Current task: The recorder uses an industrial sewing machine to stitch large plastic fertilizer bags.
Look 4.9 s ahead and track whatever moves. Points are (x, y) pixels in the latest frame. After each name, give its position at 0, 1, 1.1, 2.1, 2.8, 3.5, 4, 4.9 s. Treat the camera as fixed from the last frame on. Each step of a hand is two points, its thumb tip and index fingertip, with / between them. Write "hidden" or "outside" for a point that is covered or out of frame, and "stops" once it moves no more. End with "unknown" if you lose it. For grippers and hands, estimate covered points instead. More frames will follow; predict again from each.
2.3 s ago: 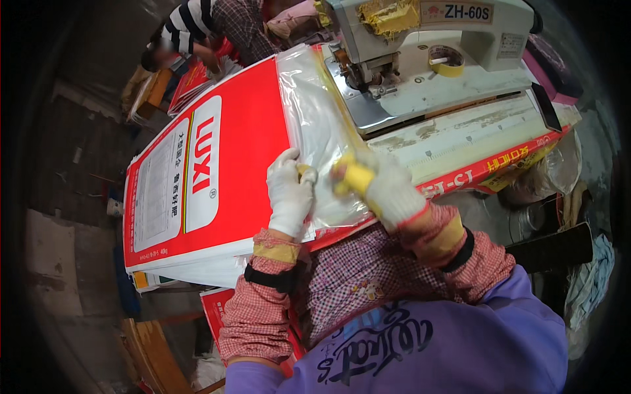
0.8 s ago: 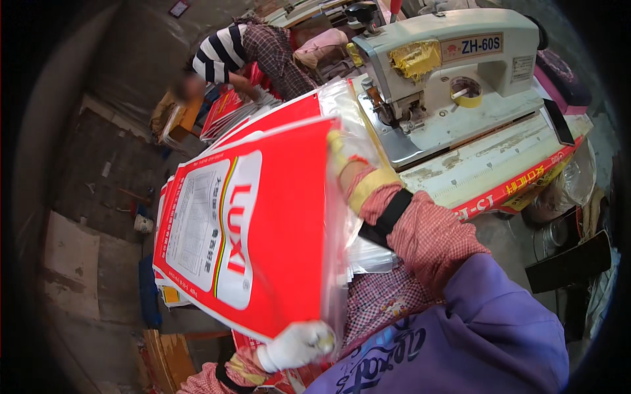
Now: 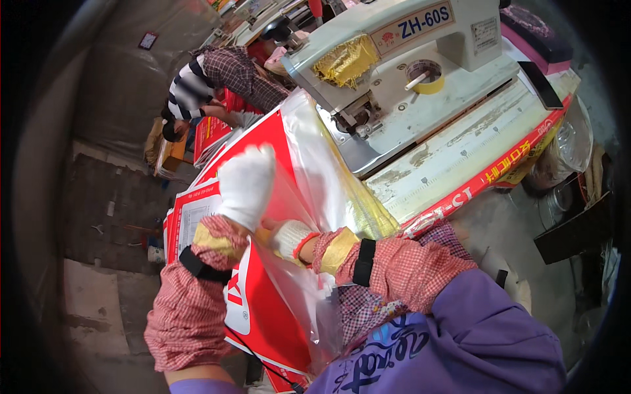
red and white LUXI fertilizer bag: (266, 286) (261, 228) (262, 229) (315, 241) (333, 238) (320, 214) (297, 154) (290, 205)
left hand: (263, 167)/(259, 157) (167, 71)/(161, 77) (172, 70)/(166, 76) (282, 93)/(279, 90) (320, 116)/(323, 108) (288, 93)/(287, 89) (378, 215)/(400, 170) (347, 346)/(341, 335)
right hand: (268, 251)/(259, 235) (353, 237)/(350, 214) (356, 223)/(356, 197) (334, 256)/(327, 244) (430, 254)/(428, 243) (367, 194)/(374, 188) (359, 157)/(361, 152) (354, 183)/(353, 186)

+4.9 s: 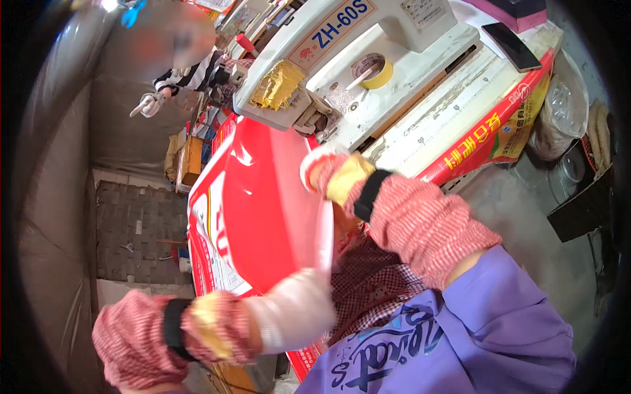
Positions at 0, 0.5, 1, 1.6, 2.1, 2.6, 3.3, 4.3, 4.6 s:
red and white LUXI fertilizer bag: (256, 212) (223, 232) (254, 180) (253, 181) (245, 154) (205, 158) (166, 269) (173, 335) (200, 334)
left hand: (304, 326)/(299, 316) (328, 330)/(328, 327) (331, 269)/(320, 265) (348, 289)/(347, 280) (281, 243)/(281, 237) (309, 175)/(307, 175) (180, 304)/(173, 299) (235, 320)/(245, 314) (241, 346)/(248, 337)
right hand: (321, 184)/(322, 187) (341, 196)/(343, 194) (322, 185)/(326, 176) (327, 159)/(320, 168) (337, 181)/(326, 175) (309, 160)/(303, 160) (261, 239)/(269, 234) (132, 207)/(124, 200) (332, 188)/(337, 174)

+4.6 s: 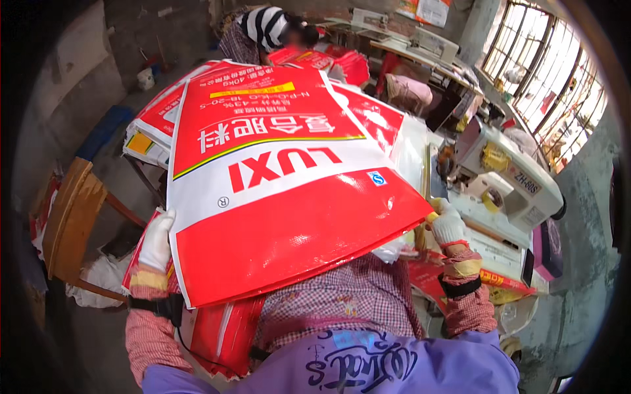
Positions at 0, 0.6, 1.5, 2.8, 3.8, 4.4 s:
red and white LUXI fertilizer bag: (281, 172) (162, 233) (198, 270) (340, 245) stops
red and white LUXI fertilizer bag: (365, 118) (365, 118) (365, 118) (317, 138) (335, 135) (317, 158)
left hand: (171, 214)/(186, 213) (122, 303)/(133, 293) (220, 367)/(218, 365) (367, 197)/(362, 188) (364, 175)/(361, 168) (395, 166)/(402, 159)
right hand: (427, 213)/(432, 210) (308, 183)/(307, 164) (268, 248)/(270, 241) (397, 195)/(397, 194) (321, 226)/(314, 222) (391, 131)/(377, 126)

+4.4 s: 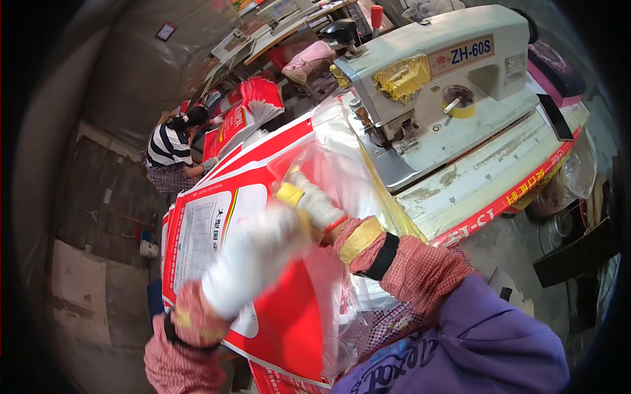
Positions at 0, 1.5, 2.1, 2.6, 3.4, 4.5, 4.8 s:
red and white LUXI fertilizer bag: (261, 266) (280, 222) (294, 229) (316, 258) (354, 251) (335, 191) (325, 177)
left hand: (296, 250)/(292, 241) (227, 44)/(205, 63) (253, 55)/(236, 69) (317, 96)/(310, 90) (357, 136)/(363, 132) (406, 209)/(431, 180) (422, 251)/(410, 245)
right hand: (285, 181)/(277, 182) (371, 298)/(366, 290) (372, 247)/(370, 226) (366, 263)/(365, 251) (460, 272)/(458, 256) (387, 172)/(384, 166) (383, 173)/(380, 170)

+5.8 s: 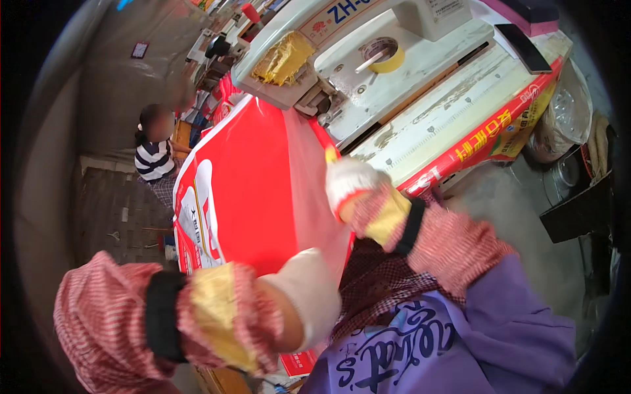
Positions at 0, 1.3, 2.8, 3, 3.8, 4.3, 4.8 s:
red and white LUXI fertilizer bag: (256, 202) (265, 171) (180, 183) (169, 243) (151, 321) (224, 305) (216, 379)
left hand: (292, 317)/(296, 305) (345, 264)/(357, 254) (162, 244)/(158, 238) (159, 296)/(148, 287) (254, 342)/(258, 330) (249, 354)/(256, 344) outside
right hand: (334, 186)/(335, 180) (326, 152)/(317, 146) (279, 177)/(276, 171) (244, 277)/(256, 277) (150, 175)/(132, 161) (336, 195)/(344, 201) (250, 276)/(243, 267)

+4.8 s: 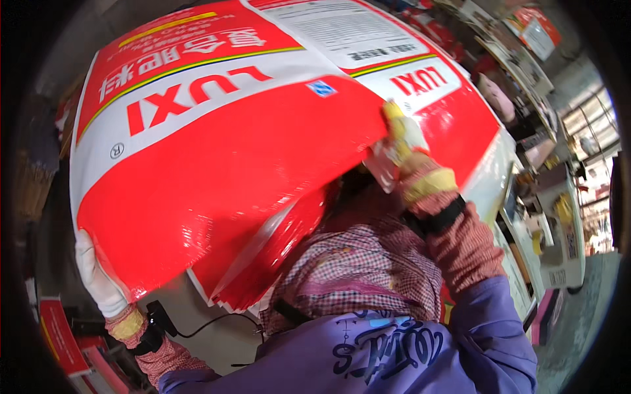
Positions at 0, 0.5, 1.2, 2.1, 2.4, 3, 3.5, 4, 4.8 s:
red and white LUXI fertilizer bag: (212, 123) (217, 184) (241, 186) (410, 243) stops
red and white LUXI fertilizer bag: (409, 79) (409, 79) (409, 79) (431, 94) (421, 86) (431, 86) (415, 96) (393, 116) (428, 87)
left hand: (86, 234)/(99, 213) (212, 292)/(212, 293) (199, 264)/(190, 257) (454, 193)/(451, 187) (467, 174)/(461, 171) (494, 121)/(490, 117) (376, 248)/(379, 248) (506, 165)/(511, 164) (583, 80)/(577, 69)
right hand: (376, 123)/(377, 108) (315, 175)/(317, 162) (324, 188)/(324, 178) (472, 228)/(467, 221) (465, 189)/(460, 188) (422, 208)/(414, 192) (495, 148)/(493, 141) (479, 133)/(476, 118) (388, 203)/(384, 188)

